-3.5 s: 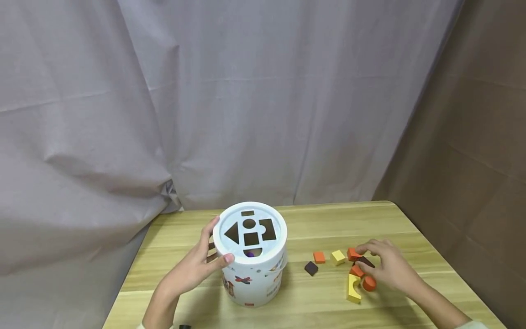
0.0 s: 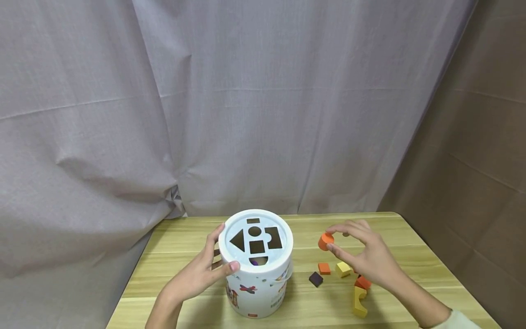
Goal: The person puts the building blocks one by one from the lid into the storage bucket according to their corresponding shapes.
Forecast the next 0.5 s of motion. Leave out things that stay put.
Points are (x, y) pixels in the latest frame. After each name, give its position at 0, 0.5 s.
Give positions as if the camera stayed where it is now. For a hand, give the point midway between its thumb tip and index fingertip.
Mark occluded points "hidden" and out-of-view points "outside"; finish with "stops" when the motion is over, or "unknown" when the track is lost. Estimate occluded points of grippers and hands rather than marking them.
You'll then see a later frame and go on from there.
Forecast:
orange cylinder block: (326, 242) (310, 238)
right hand: (335, 241) (321, 236)

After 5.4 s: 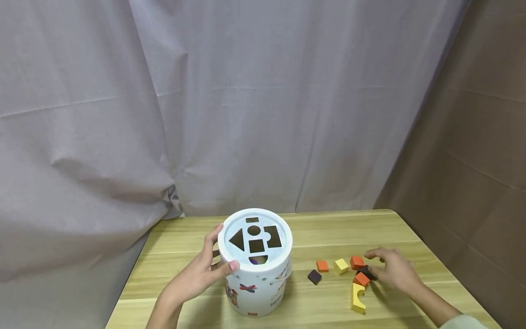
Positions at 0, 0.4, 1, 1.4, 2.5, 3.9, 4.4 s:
dark purple triangular block: (367, 272) (366, 269) (370, 268) (372, 268) (371, 268) (333, 241) (320, 238)

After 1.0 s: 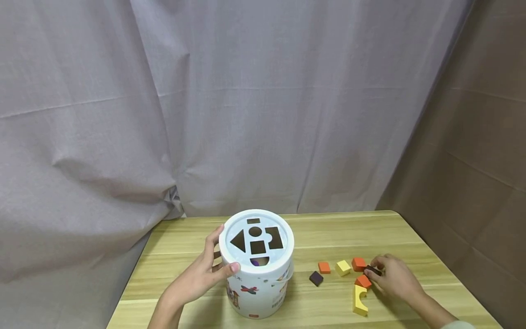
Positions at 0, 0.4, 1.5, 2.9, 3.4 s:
dark purple triangular block: (372, 271) (374, 271) (373, 270) (335, 243) (322, 239)
right hand: (375, 269) (373, 270) (377, 267) (347, 237) (336, 234)

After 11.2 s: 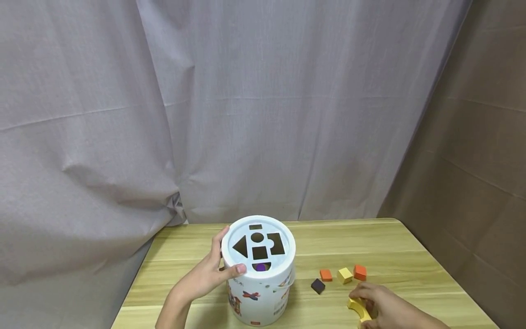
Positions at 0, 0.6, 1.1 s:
yellow arch block: (360, 311) (344, 283) (333, 263)
right hand: (361, 310) (347, 280) (336, 263)

